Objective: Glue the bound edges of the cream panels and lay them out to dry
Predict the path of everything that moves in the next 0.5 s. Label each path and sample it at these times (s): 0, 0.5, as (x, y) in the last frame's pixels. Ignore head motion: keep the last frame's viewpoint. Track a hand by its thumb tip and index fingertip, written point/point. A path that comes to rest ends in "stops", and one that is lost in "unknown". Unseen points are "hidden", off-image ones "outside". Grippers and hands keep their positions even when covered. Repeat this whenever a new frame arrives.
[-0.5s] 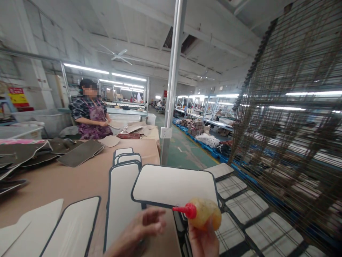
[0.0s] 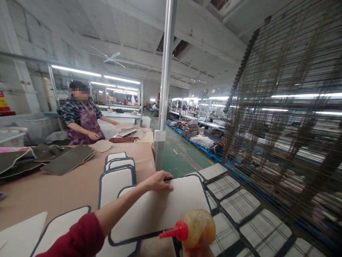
yellow glue bottle with red nozzle: (222, 216) (251, 217)
long cream panel with dark bound edge: (159, 208) (140, 216)
left hand: (172, 190)/(171, 186) (160, 195)/(160, 196)

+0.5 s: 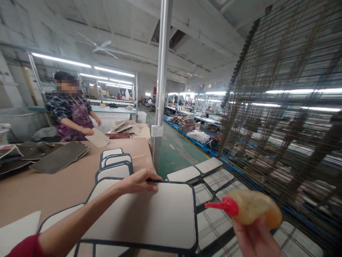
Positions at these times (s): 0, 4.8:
yellow glue bottle with red nozzle: (248, 208) (239, 212)
long cream panel with dark bound edge: (140, 213) (129, 220)
left hand: (159, 191)/(160, 192) (143, 185)/(150, 183)
right hand: (260, 209)/(252, 202) (230, 218)/(241, 206)

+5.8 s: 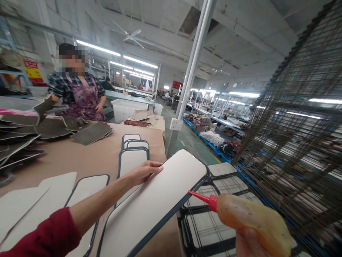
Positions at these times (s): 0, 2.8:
yellow glue bottle with red nozzle: (250, 218) (237, 214)
long cream panel with dark bound edge: (152, 201) (171, 173)
left hand: (168, 170)/(169, 171) (178, 143)/(172, 148)
right hand: (236, 224)/(243, 228) (241, 219)/(233, 208)

